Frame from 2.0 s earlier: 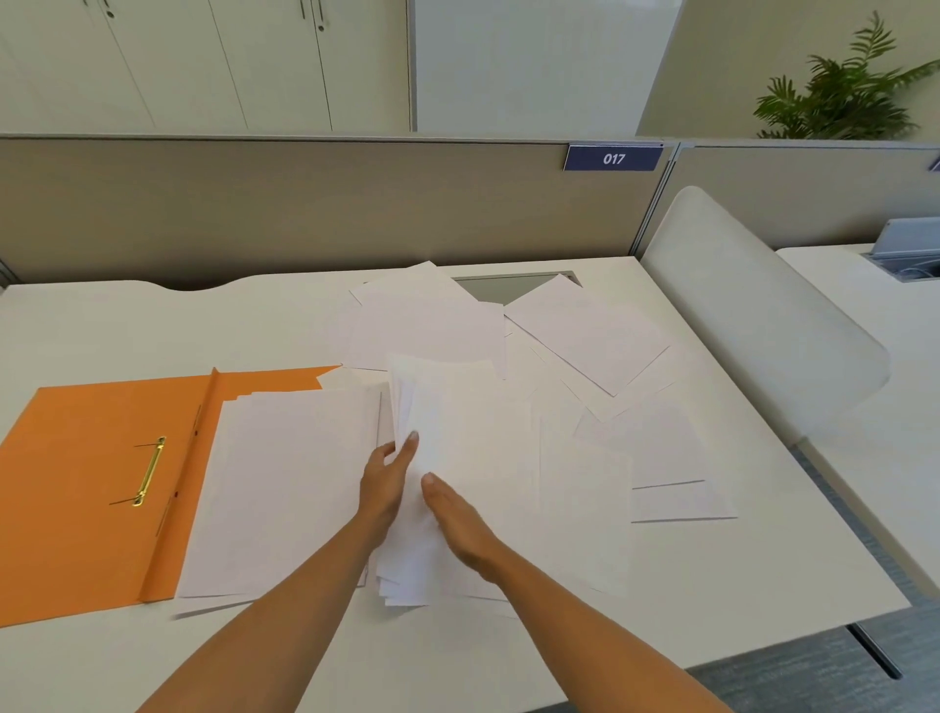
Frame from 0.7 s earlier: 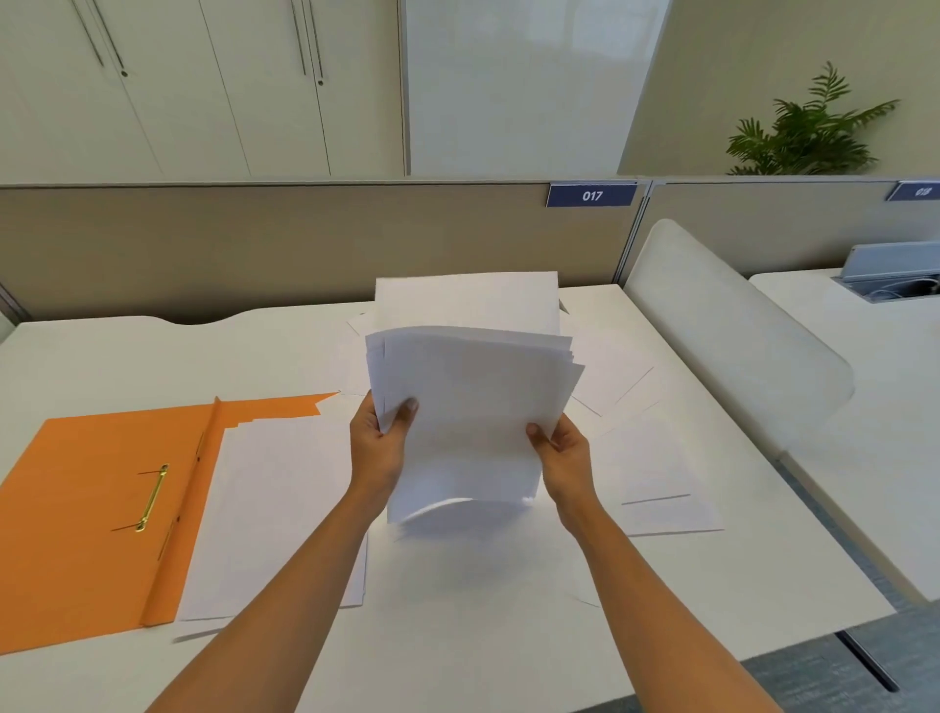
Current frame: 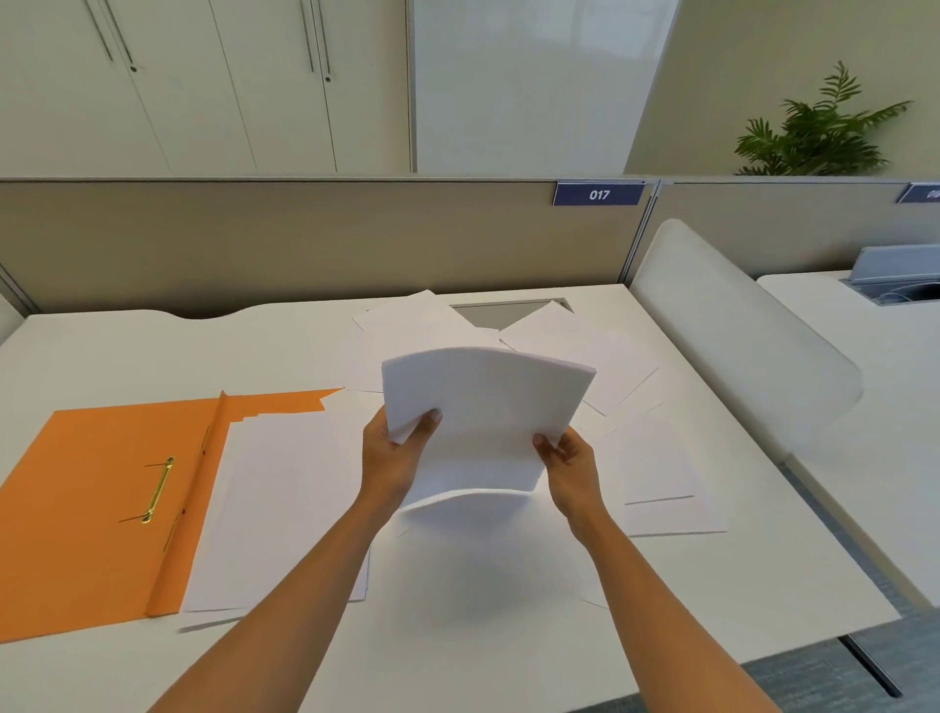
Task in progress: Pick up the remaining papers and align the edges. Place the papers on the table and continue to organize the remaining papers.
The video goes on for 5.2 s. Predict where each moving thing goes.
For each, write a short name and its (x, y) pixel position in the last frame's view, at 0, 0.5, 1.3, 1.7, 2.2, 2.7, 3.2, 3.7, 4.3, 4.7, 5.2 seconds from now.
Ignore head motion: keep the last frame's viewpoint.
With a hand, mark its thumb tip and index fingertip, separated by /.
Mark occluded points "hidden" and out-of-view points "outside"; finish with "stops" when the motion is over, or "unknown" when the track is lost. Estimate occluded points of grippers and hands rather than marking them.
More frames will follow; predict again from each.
bunch of white paper sheets: (479, 423) (461, 456) (304, 499) (282, 505) stops
bunch of white paper sheets: (470, 337) (470, 337) (470, 337) (470, 337) (457, 406) (443, 354) (431, 306) (425, 296) (432, 293) (451, 333) (452, 286)
left hand: (433, 410)/(421, 400) (403, 466)/(398, 456) (237, 535)/(208, 521) (322, 517)/(305, 486) (423, 525)/(408, 474) (429, 465)/(414, 435) (419, 455)/(407, 425) (417, 451)/(408, 420) (420, 451)/(414, 420) (431, 459)/(415, 423) (431, 459)/(415, 421)
right hand: (540, 438)/(533, 421) (522, 480)/(514, 475) (353, 533)/(357, 525) (484, 500)/(487, 479) (532, 518)/(561, 490) (478, 456)/(489, 426) (453, 403)/(465, 390) (447, 380)/(452, 364) (480, 397)/(487, 381) (545, 397)/(576, 363) (500, 412)/(506, 400)

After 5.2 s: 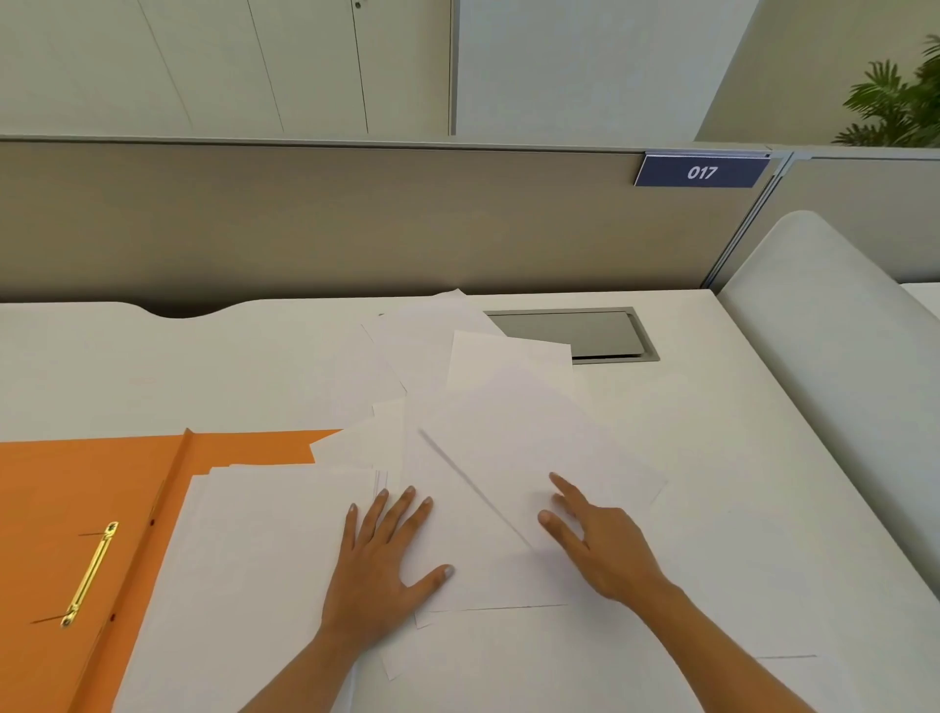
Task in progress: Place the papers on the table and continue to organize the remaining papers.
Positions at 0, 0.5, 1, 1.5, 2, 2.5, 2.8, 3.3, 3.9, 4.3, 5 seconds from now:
bunch of white paper sheets: (496, 478) (470, 483) (456, 467) (448, 465) (443, 467) (442, 463) (441, 462) (451, 459) (499, 453) (583, 474) (658, 511)
left hand: (446, 562)/(427, 496) (444, 555)/(408, 482) (443, 554)/(402, 484) (438, 552)/(396, 481) (438, 553)/(396, 481) (438, 553)/(395, 483) (437, 553)/(394, 483) (437, 552)/(395, 483) (425, 549)/(398, 487) (431, 549)/(425, 511) (484, 668)/(462, 612)
right hand: (547, 511)/(553, 473) (531, 502)/(572, 471) (588, 450)/(642, 445) (550, 451)/(587, 425) (486, 476)/(525, 433) (514, 458)/(594, 456) (514, 440)/(552, 442) (518, 435)/(564, 430) (565, 499)/(588, 494) (657, 525)/(666, 514) (701, 543)/(715, 538)

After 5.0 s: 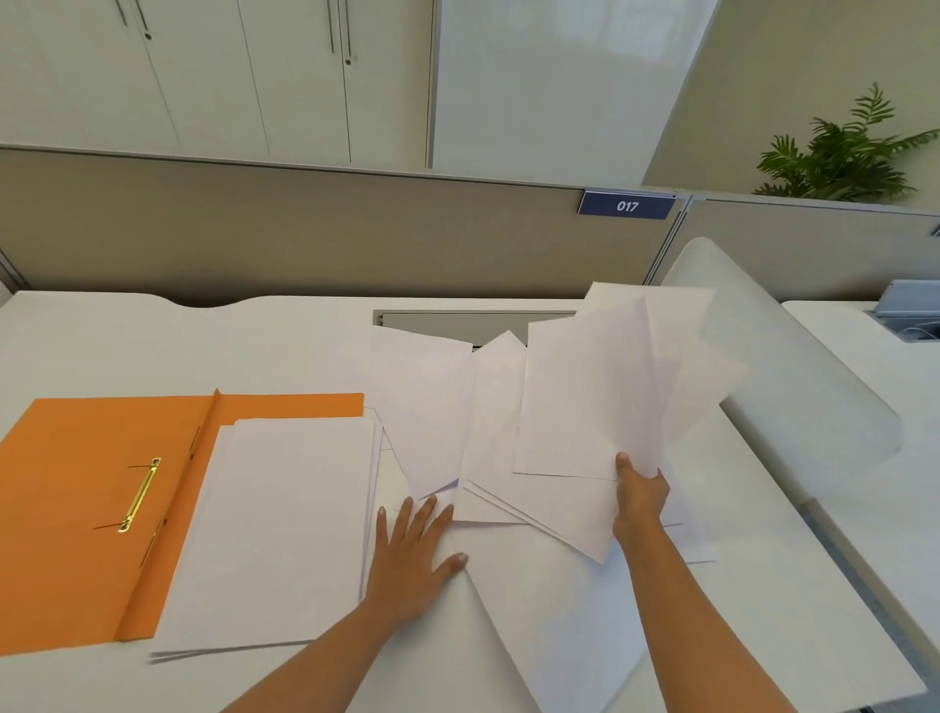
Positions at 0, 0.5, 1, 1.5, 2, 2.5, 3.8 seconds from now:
bunch of white paper sheets: (587, 419) (543, 460) (535, 469) (512, 471) (490, 457) (426, 445) (355, 469)
left hand: (465, 552)/(447, 526) (478, 489)/(462, 483) (449, 485)/(449, 495) (462, 487)/(459, 496) (406, 480)/(404, 471) (353, 488)/(346, 481) (276, 529)/(257, 525)
right hand: (621, 452)/(633, 455) (587, 492)/(604, 492) (549, 512)/(587, 473) (478, 542)/(493, 507) (454, 654)/(486, 544) (477, 581)/(527, 514) (483, 590)/(484, 509)

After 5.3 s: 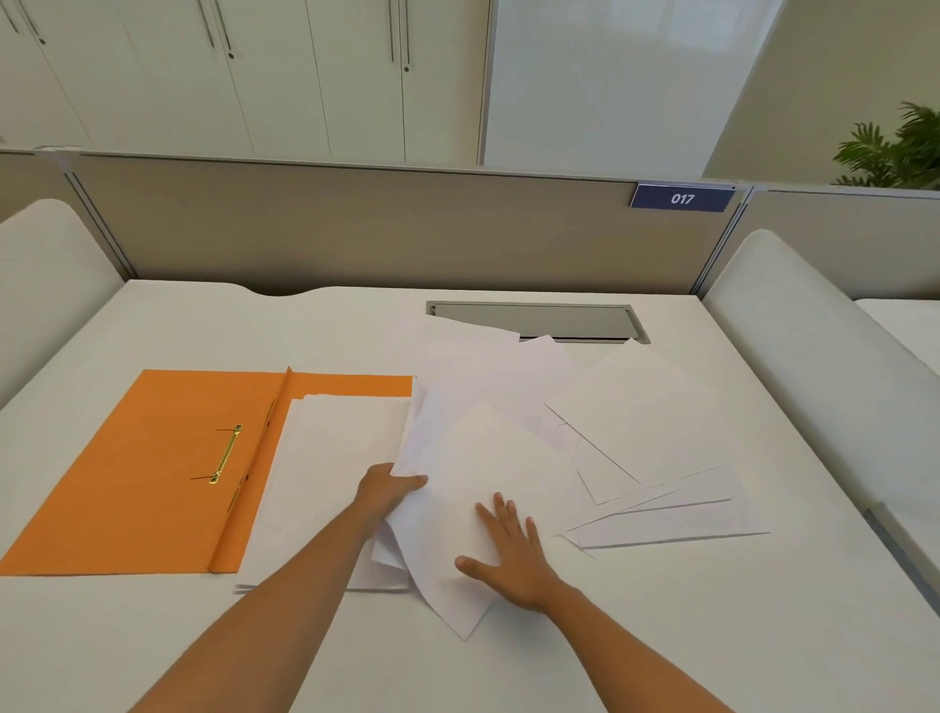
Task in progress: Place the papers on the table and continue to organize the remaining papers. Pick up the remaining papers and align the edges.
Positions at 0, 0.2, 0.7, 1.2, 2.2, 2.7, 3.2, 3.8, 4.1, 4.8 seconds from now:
bunch of white paper sheets: (477, 492) (464, 490) (445, 406) (494, 423) (401, 424) (342, 487) stops
bunch of white paper sheets: (639, 419) (639, 419) (639, 419) (639, 419) (639, 419) (639, 419) (597, 413) (613, 419) (614, 427) (597, 444)
left hand: (426, 483)/(413, 481) (410, 473)/(400, 463) (397, 449)/(383, 437) (445, 402)/(425, 385) (359, 436)/(324, 422) (292, 486)/(266, 458) (410, 480)/(411, 456) (513, 507)/(498, 465) (547, 556)/(543, 501) (497, 483)/(466, 442)
right hand: (460, 554)/(483, 498) (483, 530)/(509, 487) (504, 445)/(504, 442) (540, 428)/(551, 409) (451, 476)/(465, 445) (391, 528)/(401, 492) (522, 493)/(576, 439) (594, 499)/(607, 461) (598, 486)/(618, 460) (603, 491)/(698, 498)

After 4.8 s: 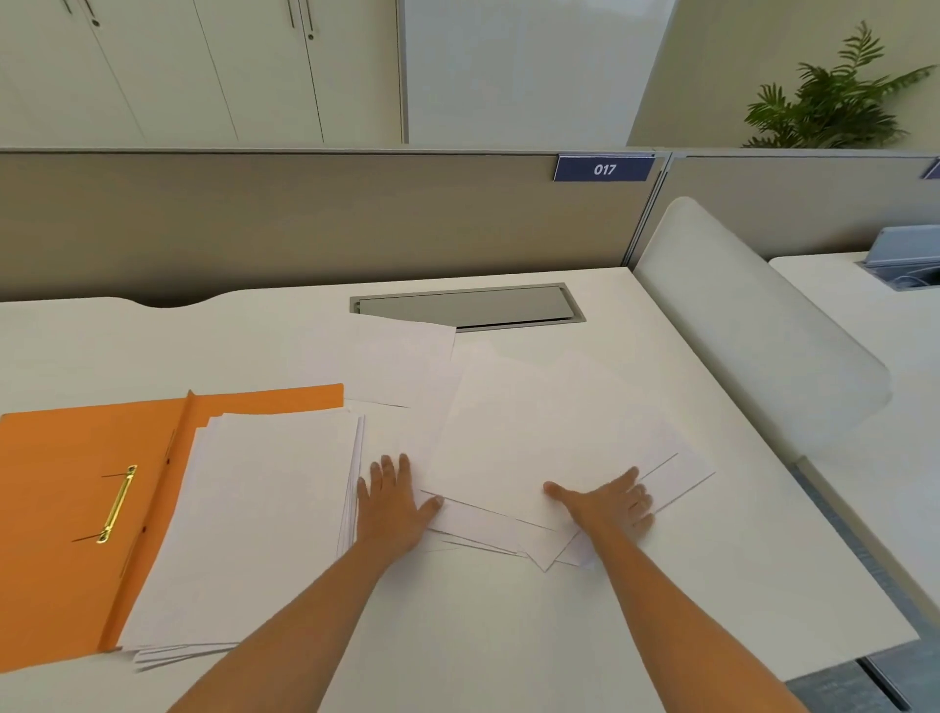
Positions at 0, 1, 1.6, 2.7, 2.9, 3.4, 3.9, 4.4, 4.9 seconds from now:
bunch of white paper sheets: (529, 448) (512, 435) (503, 363) (304, 472) (267, 514) stops
bunch of white paper sheets: hidden hidden (496, 522) (496, 522) (496, 522) (496, 522) (489, 495) (515, 471) (496, 442)
left hand: (438, 492)/(402, 451) (468, 492)/(439, 451) (440, 354)/(435, 351) (237, 449)/(235, 458) (199, 487)/(178, 472) (261, 522)/(240, 487) (398, 503)/(384, 465) (492, 536)/(471, 488) (433, 441)/(423, 406)
right hand: (547, 485)/(640, 477) (542, 461)/(555, 439) (549, 410)/(544, 402) (370, 505)/(379, 484) (341, 540)/(342, 520) (401, 492)/(425, 454) (465, 548)/(513, 467) (523, 520)/(539, 480) (538, 550)/(578, 479)

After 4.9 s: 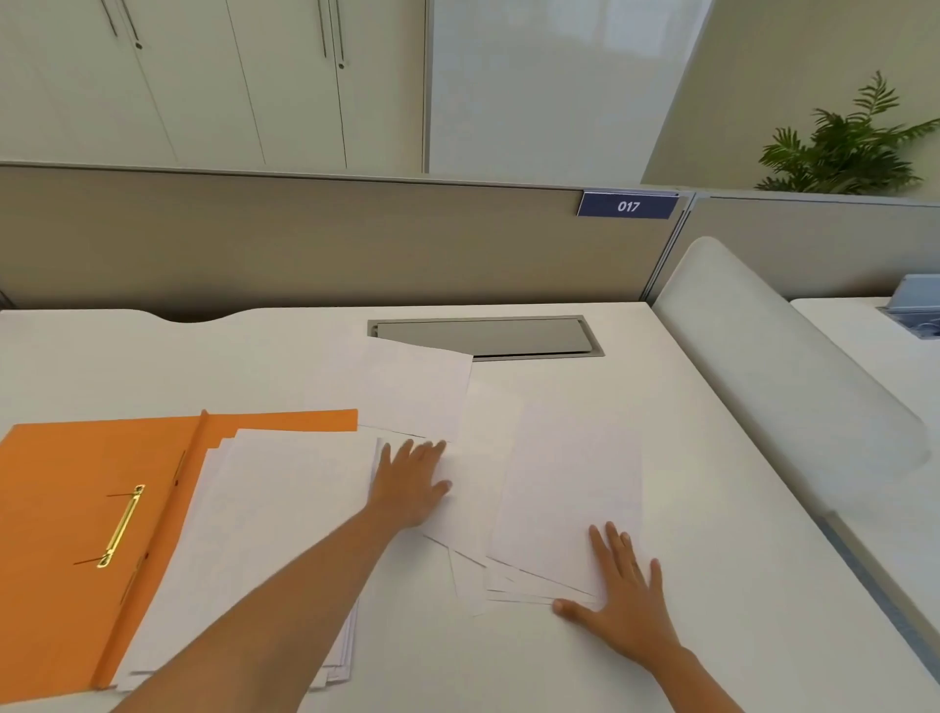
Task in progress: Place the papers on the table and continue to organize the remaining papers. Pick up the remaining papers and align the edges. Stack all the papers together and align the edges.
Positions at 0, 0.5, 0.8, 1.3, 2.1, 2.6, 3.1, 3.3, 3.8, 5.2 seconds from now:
bunch of white paper sheets: (529, 492) (512, 459) (526, 471) (535, 501) (531, 540) (525, 562) (585, 540) (602, 525) (589, 575) (174, 652)
left hand: (448, 475)/(439, 437) (480, 472)/(458, 434) (479, 530)/(484, 481) (461, 512)/(446, 465) (463, 511)/(418, 512) (463, 522)/(445, 520) (494, 504)/(487, 485) (493, 487)/(482, 466) (496, 437)/(476, 410) (227, 557)/(176, 553)
right hand: (556, 599)/(598, 524) (545, 593)/(578, 518) (545, 596)/(578, 519) (584, 551)/(638, 535) (541, 578)/(600, 529) (531, 602)/(592, 528) (584, 524)/(615, 493) (599, 505)/(600, 482) (586, 474)/(595, 449) (342, 595)/(383, 542)

